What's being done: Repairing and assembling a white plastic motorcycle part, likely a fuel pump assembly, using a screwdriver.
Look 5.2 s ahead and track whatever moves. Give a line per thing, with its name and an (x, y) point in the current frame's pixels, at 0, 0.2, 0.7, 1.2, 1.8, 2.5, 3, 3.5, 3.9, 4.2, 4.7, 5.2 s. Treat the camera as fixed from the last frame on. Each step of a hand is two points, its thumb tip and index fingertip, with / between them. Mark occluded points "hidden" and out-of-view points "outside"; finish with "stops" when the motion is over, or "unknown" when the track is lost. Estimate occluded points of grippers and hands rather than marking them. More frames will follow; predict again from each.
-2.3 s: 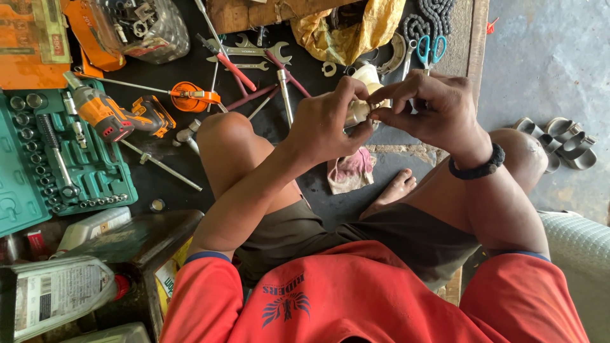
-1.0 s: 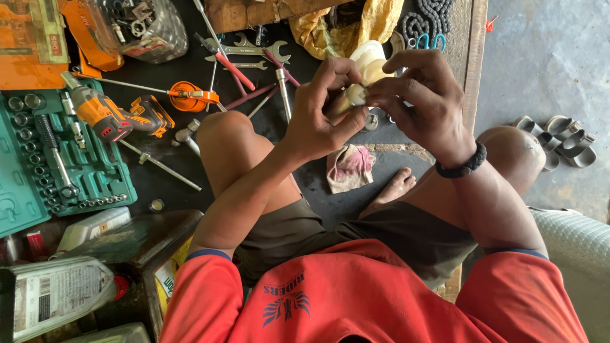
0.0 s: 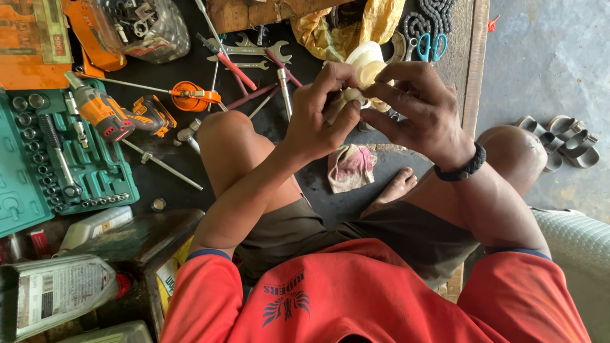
white plastic fuel pump housing with wires: (368, 67) (368, 62) (366, 62) (375, 72) (377, 73) (395, 57) (419, 54) (415, 65) (407, 69) (397, 74) (400, 80) (401, 88)
metal cylindrical pump motor: (347, 99) (347, 97) (345, 97) (347, 97) (334, 97) (320, 77) (330, 67) (325, 78) (328, 81) (330, 87) (325, 87) (331, 96)
red-handled screwdriver: hidden hidden hidden hidden hidden hidden (446, 98) (450, 97) (443, 101) (436, 106) hidden hidden
left hand: (356, 102)/(353, 82) (356, 97)/(351, 77) (356, 98)/(351, 80) (348, 97)/(353, 76) (333, 75)/(351, 68) (337, 86)/(326, 60) (349, 91)/(339, 47) (337, 81)/(341, 68) (343, 84)/(344, 69) (353, 84)/(342, 68) (352, 81)/(332, 51) (330, 86)/(329, 34)
right hand: (359, 111)/(366, 88) (358, 105)/(368, 83) (360, 105)/(367, 87) (358, 116)/(396, 62) (372, 120)/(400, 46) (406, 80)/(415, 26) (454, 59)/(454, 36) (451, 69)/(444, 47) (442, 72)/(441, 40) (415, 82)/(419, 53) (410, 99)/(426, 68) (412, 108)/(430, 78)

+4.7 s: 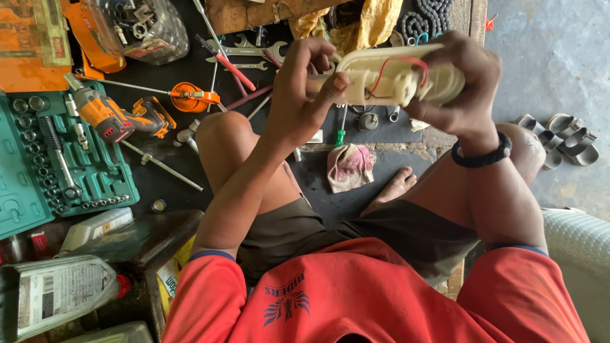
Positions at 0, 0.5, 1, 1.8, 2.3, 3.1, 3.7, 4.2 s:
white plastic fuel pump housing with wires: (396, 78) (398, 86) (381, 86) (382, 105) (377, 92) (358, 96) (370, 80) (377, 100)
metal cylindrical pump motor: (322, 86) (328, 94) (325, 92) (319, 104) hidden hidden hidden hidden
left hand: (349, 80)/(329, 50) (327, 85)/(326, 33) (312, 60)/(324, 45) (354, 110)/(357, 88) (361, 126)/(366, 74) (358, 114)/(359, 75) (347, 109)/(349, 69) (363, 136)/(369, 98)
right hand: (407, 97)/(423, 66) (409, 106)/(426, 76) (385, 101)/(403, 73) (382, 122)/(407, 91) (386, 101)/(399, 70) (380, 84)/(386, 80) (421, 111)/(437, 27) (434, 36)/(374, 69)

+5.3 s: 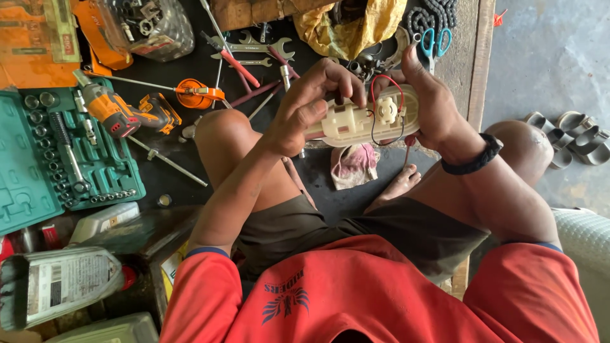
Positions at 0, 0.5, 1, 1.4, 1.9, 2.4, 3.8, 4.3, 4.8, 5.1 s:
white plastic fuel pump housing with wires: (368, 118) (367, 119) (368, 122) (377, 113) (379, 113) (382, 113) (354, 65) (370, 56) (379, 75) (383, 83)
metal cylindrical pump motor: hidden hidden hidden hidden hidden hidden (337, 113) (379, 98) (379, 123) (378, 124)
left hand: (323, 108)/(344, 95) (332, 108)/(343, 88) (332, 109)/(338, 90) (354, 119)/(355, 102) (335, 106)/(355, 88) (333, 113)/(339, 84) (323, 86)/(329, 62) (386, 130)/(354, 51) (382, 150)/(372, 68) (385, 146)/(376, 70)
right hand: (417, 45)/(380, 96) (413, 50)/(380, 95) (409, 57)/(376, 93) (429, 46)/(382, 93) (448, 37)/(385, 88) (453, 37)/(391, 91) (331, 127)/(364, 62) (387, 121)/(390, 50) (382, 148)/(399, 79) (381, 146)/(391, 82)

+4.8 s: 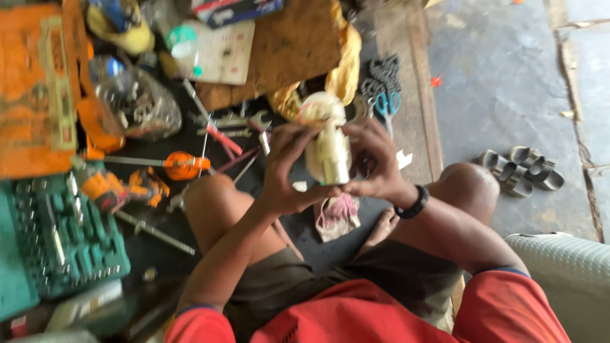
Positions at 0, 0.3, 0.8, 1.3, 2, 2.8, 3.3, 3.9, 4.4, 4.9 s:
white plastic fuel pump housing with wires: (325, 131) (331, 136) (337, 142) (336, 144) (329, 136) (304, 151) (302, 148) (307, 148) (310, 150) (313, 155)
metal cylindrical pump motor: (335, 170) (334, 170) (335, 177) (334, 179) (331, 168) (303, 199) (303, 197) (303, 201) (305, 204) (307, 209)
left hand: (342, 192)/(318, 128) (343, 189)/(322, 128) (343, 197)/(322, 135) (340, 195)/(322, 138) (318, 174)/(313, 129) (286, 137)/(304, 134) (284, 135)/(300, 132) (286, 136)/(303, 132) (291, 138)/(308, 138) (293, 137)/(316, 131)
right hand: (343, 191)/(344, 131) (341, 189)/(340, 133) (342, 195)/(345, 137) (339, 196)/(343, 140) (336, 182)/(339, 130) (344, 144)/(344, 138) (328, 158)/(327, 153) (342, 135)/(332, 151) (332, 162)/(330, 155) (346, 135)/(342, 136)

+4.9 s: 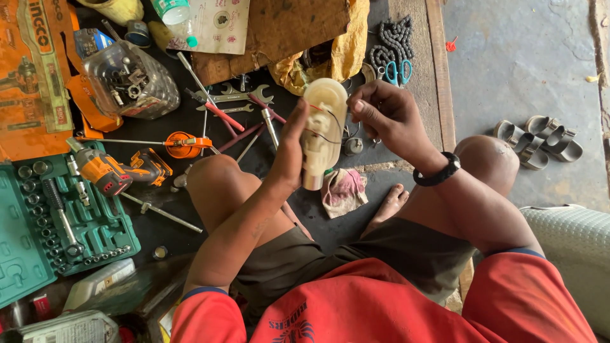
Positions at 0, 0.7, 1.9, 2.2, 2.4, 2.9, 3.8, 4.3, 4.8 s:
red-handled screwdriver: hidden hidden (375, 171) hidden hidden hidden hidden hidden (355, 178)
left hand: (301, 103)/(326, 99) (298, 102)/(319, 100) (301, 104)/(323, 100) (298, 106)/(326, 101) (295, 106)/(327, 101) (291, 105)/(326, 101) (297, 108)/(324, 104) (306, 116)/(325, 108) (309, 127)/(324, 104)
right hand: (358, 103)/(354, 105) (340, 128)/(335, 131) (344, 137)/(341, 138) (334, 141)/(338, 141) (335, 148)/(338, 147) (336, 146)/(339, 145) (340, 149)/(341, 145) (338, 154)/(344, 155) (337, 160)/(338, 165)

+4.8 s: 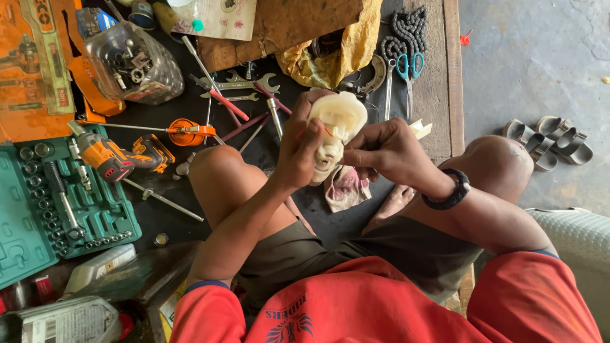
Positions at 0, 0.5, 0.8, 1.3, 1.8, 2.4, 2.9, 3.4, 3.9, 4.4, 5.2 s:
white plastic fuel pump housing with wires: (333, 129) (330, 128) (321, 124) (319, 118) (330, 93) (327, 113) (332, 107) (324, 110) (318, 108) (322, 119) (322, 116)
left hand: (317, 122)/(333, 99) (302, 112)/(330, 100) (284, 90)/(338, 104) (278, 91)/(313, 106) (278, 99)/(321, 75) (270, 96)/(322, 94) (265, 114)/(322, 90) (348, 139)/(328, 99) (344, 131)/(313, 89) (346, 131)/(316, 98) (349, 141)/(321, 101)
right hand: (345, 156)/(346, 161) (347, 153)/(355, 151) (345, 155)/(353, 151) (330, 163)/(329, 140) (331, 146)/(344, 102) (358, 129)/(359, 89) (358, 114)/(363, 77) (358, 126)/(363, 81) (361, 107)/(368, 94) (356, 112)/(366, 115) (362, 121)/(359, 113)

